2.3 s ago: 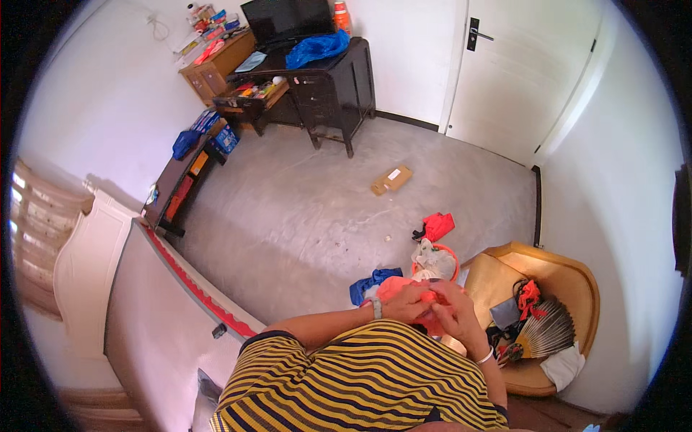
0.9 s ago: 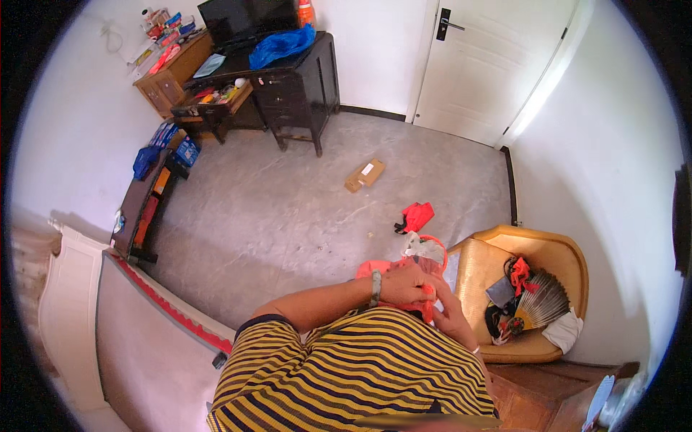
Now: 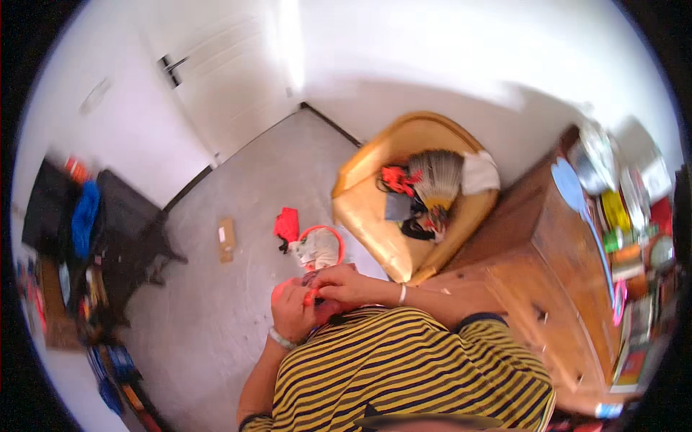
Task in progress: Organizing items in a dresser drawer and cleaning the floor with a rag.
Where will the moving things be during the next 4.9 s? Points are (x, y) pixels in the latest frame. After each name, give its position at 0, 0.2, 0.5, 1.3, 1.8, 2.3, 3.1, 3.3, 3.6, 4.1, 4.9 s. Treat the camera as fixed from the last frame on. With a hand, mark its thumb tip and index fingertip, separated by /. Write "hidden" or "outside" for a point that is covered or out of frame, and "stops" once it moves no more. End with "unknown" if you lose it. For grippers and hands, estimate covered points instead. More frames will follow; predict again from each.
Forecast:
red plastic bag of clothes: (308, 298) (328, 294) (335, 284) (329, 279) (320, 291) (334, 281) (353, 306) (352, 306) (353, 307) (344, 301) (343, 303)
left hand: (315, 293)/(312, 288) (321, 285)/(319, 283) (327, 273)/(324, 273) (309, 277)/(323, 281) (324, 293)/(329, 295) (328, 281)/(331, 267) (337, 282)/(348, 278) (350, 285)/(358, 279) (357, 284)/(363, 277) (339, 275)/(350, 278) (342, 293)/(345, 289)
right hand: (321, 292)/(314, 287) (332, 280)/(333, 278) (342, 272)/(344, 264) (348, 258)/(351, 268) (332, 300)/(331, 291) (334, 271)/(342, 273) (357, 275)/(363, 285) (337, 285)/(349, 286) (325, 272)/(335, 276) (349, 281)/(337, 265) (352, 288)/(352, 279)

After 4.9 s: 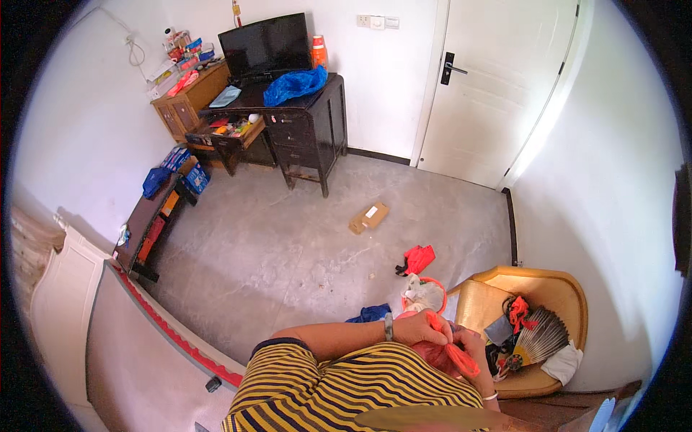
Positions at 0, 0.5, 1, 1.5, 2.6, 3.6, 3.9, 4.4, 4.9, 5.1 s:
red plastic bag of clothes: (435, 348) (433, 350) (431, 345) (433, 353) (460, 340) outside (468, 416) (462, 384) (531, 354) (549, 374)
left hand: (447, 342)/(450, 341) (446, 342)/(448, 340) (441, 334)/(447, 330) (436, 339)/(438, 336) (442, 347)/(455, 338) (488, 427)/(489, 430) (489, 394)/(486, 407) (490, 360)/(490, 378) (537, 334)/(533, 363) (551, 354)/(551, 362)
right hand: (448, 345)/(454, 340) (450, 343)/(454, 343) (448, 339)/(447, 328) (449, 343)/(448, 339) (472, 366)/(488, 361) outside outside outside outside outside

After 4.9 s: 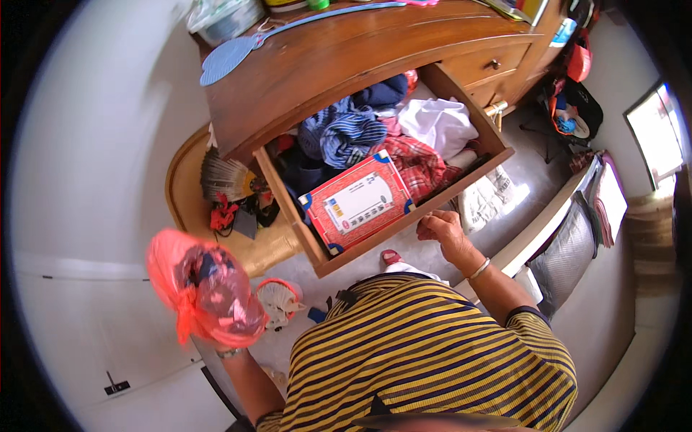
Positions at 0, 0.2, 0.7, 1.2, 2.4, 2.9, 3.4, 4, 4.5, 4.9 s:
red plastic bag of clothes: (205, 289) (202, 249) (274, 172) (498, 106) (417, 102) (427, 92) stops
wooden dresser drawer: (378, 167) (372, 166) (386, 144) (386, 144) (386, 144) (386, 144) (382, 162) (386, 171) (384, 163) (383, 147)
left hand: (191, 296)/(210, 275) (184, 287)/(196, 248) (274, 210)/(266, 181) (459, 110)/(458, 99) (396, 133)/(386, 127) (396, 135)/(402, 119) (330, 298)/(329, 307) (337, 262)/(345, 264) (322, 224)/(331, 232) (316, 206)/(325, 214)
right hand: (428, 215)/(420, 222) (426, 216)/(419, 219) (447, 215)/(439, 190) (512, 131)/(514, 120) (380, 88)/(378, 75) (485, 172)/(481, 161) (457, 204)/(452, 199) (456, 195)/(453, 191) (439, 151)/(446, 157) (429, 143)/(439, 150)

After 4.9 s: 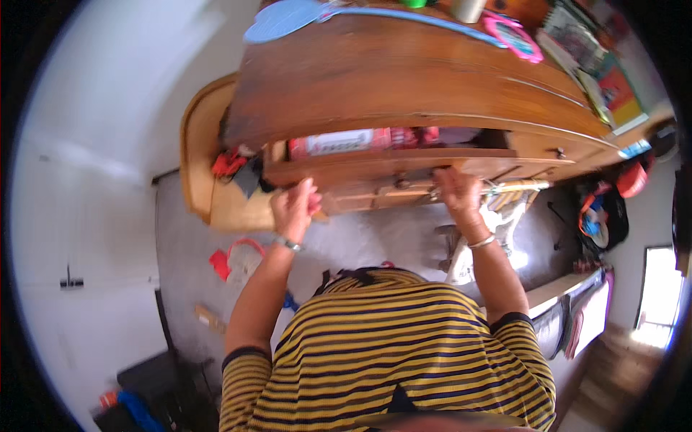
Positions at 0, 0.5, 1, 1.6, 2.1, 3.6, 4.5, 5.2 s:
wooden dresser drawer: (389, 158) (381, 144) (376, 139) (376, 132) (382, 131) (385, 156) (378, 169) (381, 175)
flat red and white box: (339, 141) (339, 141) (339, 141) (339, 141) (339, 141) (339, 141) (334, 172) (414, 93)
left hand: (303, 182)/(310, 192) (301, 162)/(309, 174) (318, 168)/(319, 175) (323, 164)/(322, 168) (326, 155)/(319, 131) (343, 188)/(328, 179) (353, 223)/(340, 211) (333, 215)/(331, 202)
right hand: (430, 173)/(437, 183) (387, 169)/(392, 172) (374, 165)/(383, 167) (378, 150)/(377, 169) (382, 148)/(374, 165) (393, 187)/(383, 195) (377, 158)/(374, 139) (494, 106)/(488, 88)

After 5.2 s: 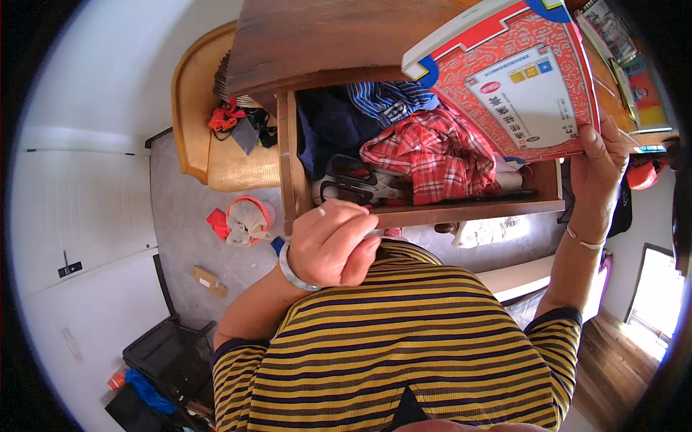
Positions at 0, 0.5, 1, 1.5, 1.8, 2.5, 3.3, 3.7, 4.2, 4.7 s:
wooden dresser drawer: (416, 153) (416, 153) (416, 153) (426, 157) (430, 144) (426, 119) (415, 122) (415, 122) hidden hidden
flat red and white box: (514, 86) (395, 157) (413, 144) (413, 144) (413, 144) hidden hidden hidden hidden hidden
left hand: (376, 234)/(372, 216) (365, 241)/(363, 226) (336, 271)/(344, 270) (313, 229)/(324, 227) (303, 185)/(319, 187) (316, 110)/(327, 114) (329, 311)/(334, 312) (312, 319)/(320, 315) (343, 306)/(352, 301) (345, 305)/(351, 297)
right hand: (592, 130)/(582, 97) (475, 140)/(468, 107) (476, 232)/(477, 226) (479, 218)/(480, 214) (474, 182)/(479, 183) (478, 115)/(476, 111) (380, 198)/(378, 191) (341, 208)/(341, 203) (297, 192)/(297, 188) (266, 225)/(265, 221)

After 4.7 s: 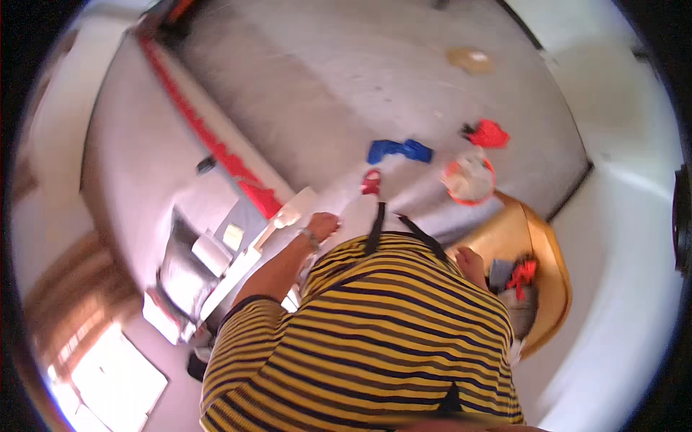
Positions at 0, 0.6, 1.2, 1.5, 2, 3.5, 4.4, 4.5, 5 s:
blue rag: (399, 150) (399, 150) (399, 150) (399, 150) (399, 150) (394, 154) (359, 130) (342, 169) (330, 194)
left hand: (339, 218)/(340, 225) (358, 227)/(355, 230) (357, 260)/(361, 263) (332, 243)/(336, 249) (312, 239)/(315, 243) (408, 196)/(406, 193) (406, 184)/(405, 181) (407, 185)/(406, 182) (401, 189)/(404, 186)
right hand: (459, 252)/(460, 247) (458, 235)/(454, 230) (469, 238)/(466, 240) (449, 232)/(446, 234) (435, 228)/(431, 231) (393, 151)/(388, 142) (357, 141)/(346, 136) (350, 174)/(340, 172) (333, 180)/(334, 179)

